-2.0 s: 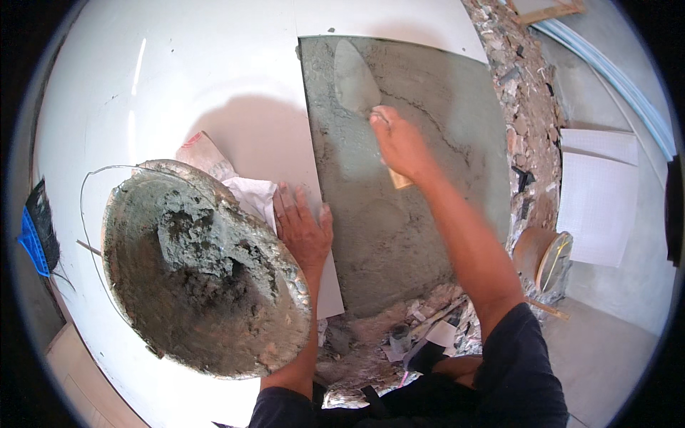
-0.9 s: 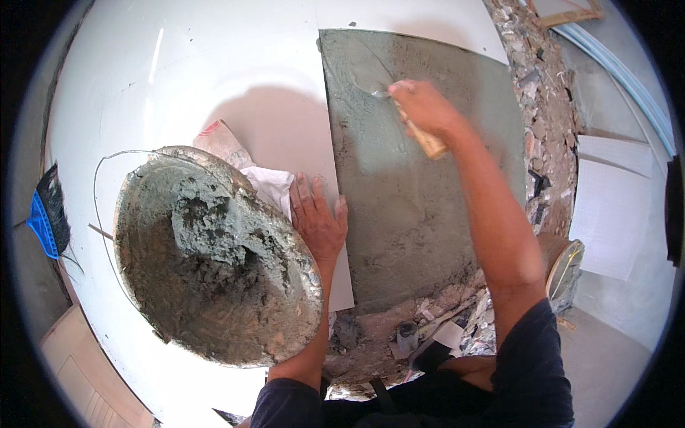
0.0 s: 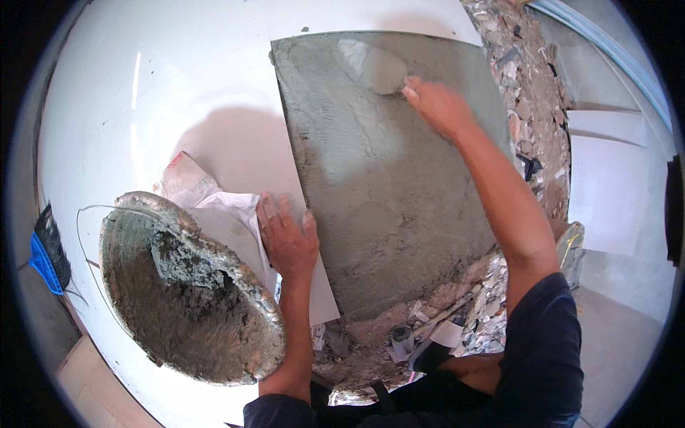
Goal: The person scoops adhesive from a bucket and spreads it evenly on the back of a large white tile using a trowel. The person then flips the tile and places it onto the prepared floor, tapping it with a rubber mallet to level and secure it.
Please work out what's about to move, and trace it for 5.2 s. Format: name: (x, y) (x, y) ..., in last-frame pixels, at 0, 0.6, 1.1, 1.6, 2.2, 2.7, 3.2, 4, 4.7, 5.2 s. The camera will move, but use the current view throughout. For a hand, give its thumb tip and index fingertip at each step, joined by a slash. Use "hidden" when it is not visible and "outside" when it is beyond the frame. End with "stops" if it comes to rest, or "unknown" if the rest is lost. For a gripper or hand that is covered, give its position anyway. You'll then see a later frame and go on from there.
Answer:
pointed steel trowel with wooden handle: (383, 73) (370, 86) (450, 69) (459, 80) (444, 81) (454, 81) (390, 113) (206, 283) (216, 334) (426, 189)
left hand: (305, 216)/(281, 197) (305, 216)/(281, 196) (295, 219)/(273, 198) (292, 220)/(268, 199) (288, 220)/(268, 198) (295, 218)/(272, 196) (300, 215)/(276, 195) (317, 242)/(293, 223) (312, 247)/(297, 227) (301, 246)/(274, 228)
right hand: (410, 93)/(415, 89) (381, 84)/(383, 89) (468, 90)/(471, 87) (484, 96)/(484, 93) (448, 75)/(449, 83) (460, 102)/(464, 97) (411, 128)/(407, 125) (353, 329)/(344, 295) (259, 350)/(269, 316) (447, 222)/(446, 198)

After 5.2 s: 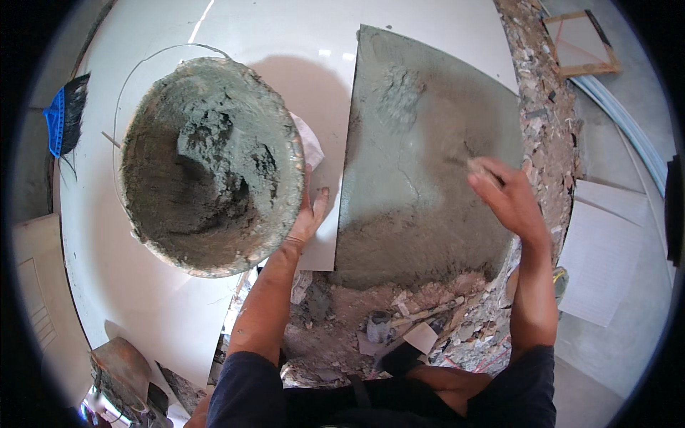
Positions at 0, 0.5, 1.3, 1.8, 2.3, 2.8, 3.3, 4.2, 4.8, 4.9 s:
pointed steel trowel with wooden handle: (455, 153) (413, 116) (402, 88) (409, 83) (420, 246) (372, 179) (419, 200) (431, 247) (507, 211) (507, 218)
left hand: (319, 195)/(303, 168) (322, 198)/(301, 165) (323, 144)/(307, 115) (328, 150)/(308, 118) (323, 142)/(306, 116) (321, 135)/(305, 113) (308, 132)/(296, 111) (305, 133)/(293, 112) stops
right hand: (467, 180)/(467, 169) (439, 127)/(441, 143) (433, 103)/(439, 93) (432, 89)/(442, 100) (449, 257)/(455, 255) (365, 229)/(381, 211) (408, 252)/(420, 233) (451, 284)/(456, 267) (505, 223)/(503, 224) (504, 230)/(495, 233)

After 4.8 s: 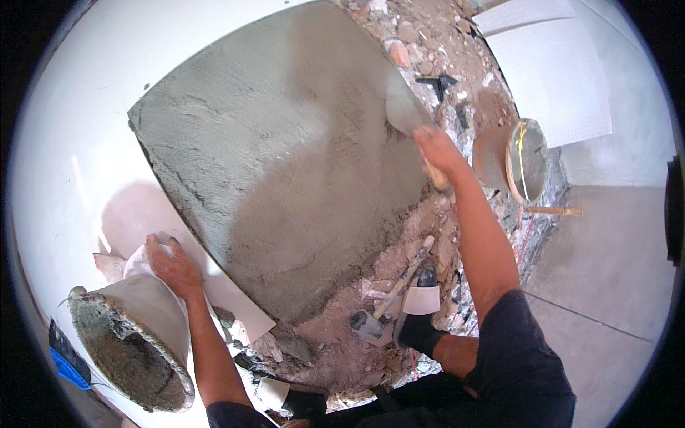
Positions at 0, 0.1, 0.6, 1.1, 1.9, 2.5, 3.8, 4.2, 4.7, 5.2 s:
pointed steel trowel with wooden handle: (407, 116) (411, 125) (413, 151) (478, 138) (167, 84) (262, 20) (166, 82) (165, 123) (152, 100) (196, 194)
left hand: (170, 241)/(150, 236) (171, 241)/(151, 236) (172, 238)/(152, 233) (181, 232)/(158, 231) (189, 233)/(161, 234) (188, 237)/(160, 235) unknown
right hand: (414, 130)/(416, 130) (416, 140)/(413, 148) (414, 172)/(417, 171) (483, 190)/(479, 191) (195, 91)/(199, 78) (291, 25)/(287, 12) (185, 85)/(194, 77) (204, 126)/(204, 116) (186, 113)/(190, 99) (246, 216)/(237, 196)

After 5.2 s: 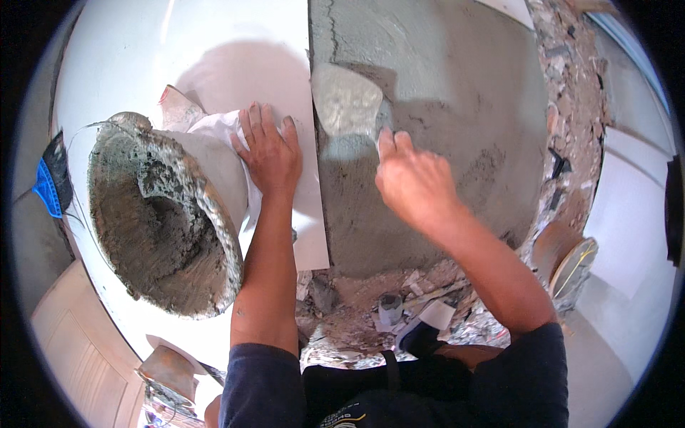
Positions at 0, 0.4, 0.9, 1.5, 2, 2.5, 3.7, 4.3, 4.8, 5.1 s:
pointed steel trowel with wooden handle: (353, 105) (350, 257) (498, 295) (579, 290) (563, 261) (563, 267) (524, 233) (446, 194) (495, 77) (490, 101)
left hand: (287, 123)/(264, 107) (278, 117)/(262, 100) (304, 149)/(286, 120) (327, 241)/(339, 196) (313, 253)/(309, 218) (294, 247)/(284, 211) (283, 224)/(276, 192) (294, 159)/(263, 135) (288, 151)/(257, 130) (289, 153)/(259, 132)
right hand: (394, 163)/(393, 139) (383, 302)/(383, 276) (469, 325)/(482, 307) (571, 314)/(572, 315) (562, 274)/(561, 276) (562, 284)/(563, 284) (540, 279)/(536, 261) (486, 232)/(489, 210) (511, 115)/(517, 107) (503, 109)/(491, 116)

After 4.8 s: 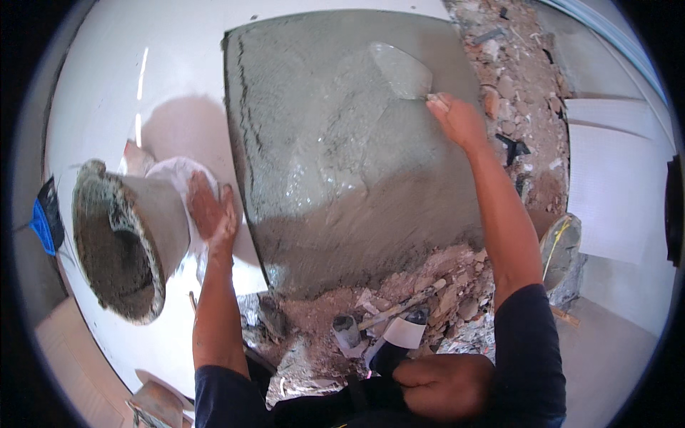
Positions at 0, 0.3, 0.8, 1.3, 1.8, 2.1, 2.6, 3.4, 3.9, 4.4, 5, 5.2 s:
pointed steel trowel with wooden handle: (407, 77) (404, 102) (401, 69) (362, 187) (419, 235) (419, 215) (376, 170) (293, 51) (451, 69) (407, 93) (491, 202) (473, 229)
left hand: (225, 188)/(198, 172) (225, 189)/(199, 173) (230, 189)/(203, 173) (232, 184)/(204, 167) (229, 180)/(200, 165) (231, 182)/(204, 166) (237, 189)/(210, 171) (240, 199)/(210, 179) (227, 203)/(201, 181) (224, 199)/(200, 178) (229, 186)/(207, 169) (224, 199)/(207, 180)
right hand: (431, 109)/(440, 100) (417, 104)/(412, 116) (399, 81)/(406, 89) (371, 256)/(382, 228) (434, 271)/(438, 258) (409, 253)/(412, 239) (404, 192)/(404, 167) (327, 82)/(329, 65) (455, 90)/(459, 87) (415, 102)/(418, 101) (466, 266)/(483, 248) (453, 266)/(467, 256)

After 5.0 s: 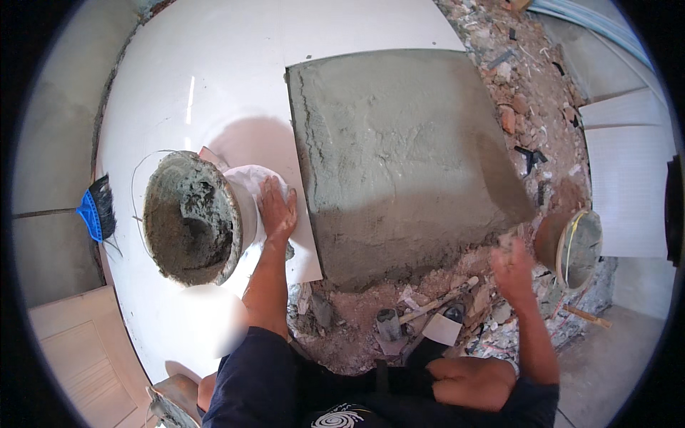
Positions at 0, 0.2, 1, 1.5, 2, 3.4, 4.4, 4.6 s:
pointed steel trowel with wooden handle: (506, 195) (497, 226) (552, 217) (513, 208) (365, 65) (344, 66) (313, 149) (325, 214)
left hand: (292, 193)/(273, 179) (287, 204)/(272, 188) (277, 217)/(272, 205) (275, 169)/(258, 160) (283, 173)/(262, 162) (280, 173)/(260, 162) (280, 160)/(261, 155) (277, 159)/(258, 153)
right hand: (491, 251)/(505, 236) (483, 259)/(494, 251) (515, 260)/(518, 255) (505, 250)/(519, 239) (384, 75)/(388, 63) (377, 85)/(382, 75) (340, 177)/(343, 169) (356, 252)/(356, 236)

